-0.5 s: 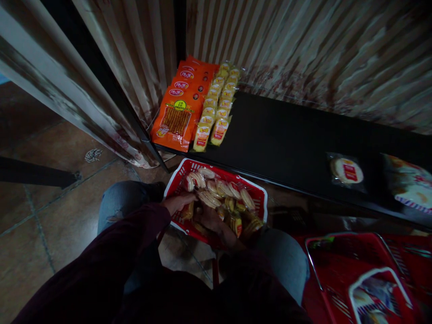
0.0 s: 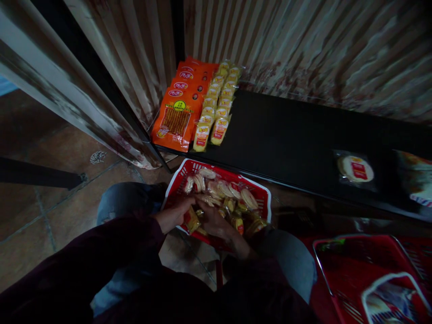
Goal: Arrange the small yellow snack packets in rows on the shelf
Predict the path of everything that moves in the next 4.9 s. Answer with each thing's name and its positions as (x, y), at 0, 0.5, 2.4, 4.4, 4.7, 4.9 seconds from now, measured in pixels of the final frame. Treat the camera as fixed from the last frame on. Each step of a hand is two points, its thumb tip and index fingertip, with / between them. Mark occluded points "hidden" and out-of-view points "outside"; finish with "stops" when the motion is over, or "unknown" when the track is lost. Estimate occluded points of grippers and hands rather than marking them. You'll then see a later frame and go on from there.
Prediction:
left hand: (201, 202)/(200, 203) (206, 188)/(207, 185) (190, 221)/(192, 218) (196, 220)/(196, 218) (201, 223)/(200, 223) (213, 187)/(214, 190)
right hand: (192, 221)/(187, 202) (207, 202)/(206, 185) (203, 223)/(197, 216) (195, 208)/(192, 210) (200, 212)/(198, 211) (229, 186)/(234, 178)

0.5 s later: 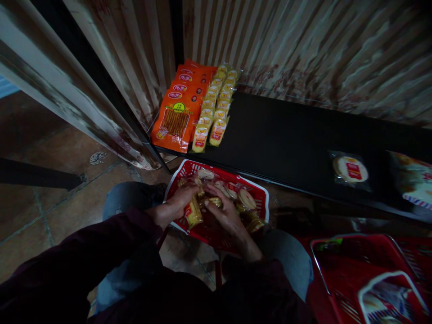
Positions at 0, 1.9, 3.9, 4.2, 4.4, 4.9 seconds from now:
left hand: (204, 189)/(205, 186) (189, 222)/(191, 219) (195, 221)/(195, 219) (200, 223)/(199, 223) (211, 187)/(212, 191) (207, 184)/(209, 182)
right hand: (205, 202)/(205, 185) (202, 224)/(195, 216) (193, 208)/(191, 210) (198, 212)/(196, 211) (227, 187)/(232, 179) (221, 192)/(226, 180)

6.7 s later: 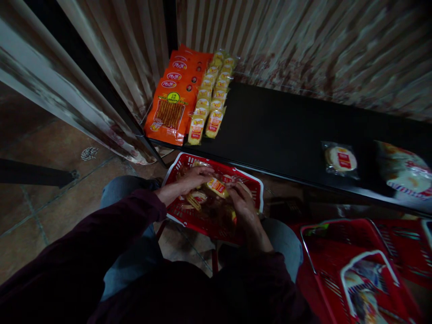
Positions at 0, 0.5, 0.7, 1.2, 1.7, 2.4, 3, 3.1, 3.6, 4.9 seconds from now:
small yellow snack packet with red label: (217, 187) (216, 189) (217, 189) (222, 185) (221, 182) (215, 183) (216, 182) (216, 182) (216, 181) (222, 180)
left hand: (212, 180)/(217, 174) (218, 173)/(220, 171) (220, 171)/(220, 171) (211, 166)/(212, 167) (219, 183)/(215, 179) (213, 183)/(212, 178) (215, 183)/(214, 177) (214, 183)/(214, 177) (213, 185)/(215, 178) (217, 185)/(217, 179)
right hand: (227, 186)/(225, 187) (220, 193)/(218, 186) (219, 193)/(217, 184) (225, 189)/(226, 180) (219, 191)/(225, 181) (222, 190)/(219, 182) (220, 190)/(220, 182) (219, 190)/(220, 182) (215, 192)/(219, 182) (220, 189)/(221, 178)

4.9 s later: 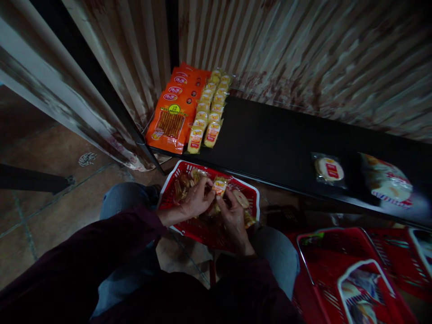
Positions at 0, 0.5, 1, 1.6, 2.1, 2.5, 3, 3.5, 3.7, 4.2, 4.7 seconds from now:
small yellow snack packet with red label: (219, 187) (226, 178) (227, 159) (219, 142) (214, 139) (213, 140) stops
left hand: (214, 192)/(215, 187) (219, 184)/(225, 175) (214, 172)/(219, 159) (206, 161)/(215, 146) (203, 162)/(213, 146) (206, 165)/(214, 145) (205, 166)/(212, 146) (202, 164)/(211, 148) stops
right hand: (218, 196)/(218, 186) (224, 187)/(226, 176) (224, 167)/(228, 156) (216, 150)/(219, 141) (214, 147)/(216, 140) (214, 146)/(219, 137) (214, 141)/(218, 131) (214, 141)/(219, 132) (213, 141)/(216, 133) (213, 144)/(215, 136) (213, 146)/(217, 137)

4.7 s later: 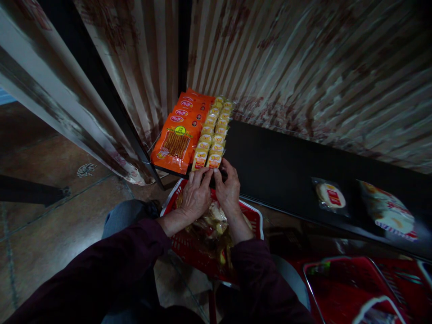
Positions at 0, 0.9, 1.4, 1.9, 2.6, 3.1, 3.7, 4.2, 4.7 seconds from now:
small yellow snack packet with red label: hidden hidden (203, 198) (205, 204) (214, 213) (216, 213) (213, 214) (212, 214) (211, 211)
left hand: (207, 184)/(213, 170) (211, 198)/(222, 190) (200, 203)/(200, 194) (200, 209)/(208, 201) (206, 211)/(215, 204) (207, 213)/(218, 211) (208, 213)/(214, 198) (209, 208)/(212, 202) (208, 203)/(210, 201)
right hand: (217, 169)/(220, 159) (226, 183)/(223, 177) (209, 214)/(206, 203) (211, 214)/(212, 205) (217, 219)/(221, 210) (214, 218)/(217, 210) stops

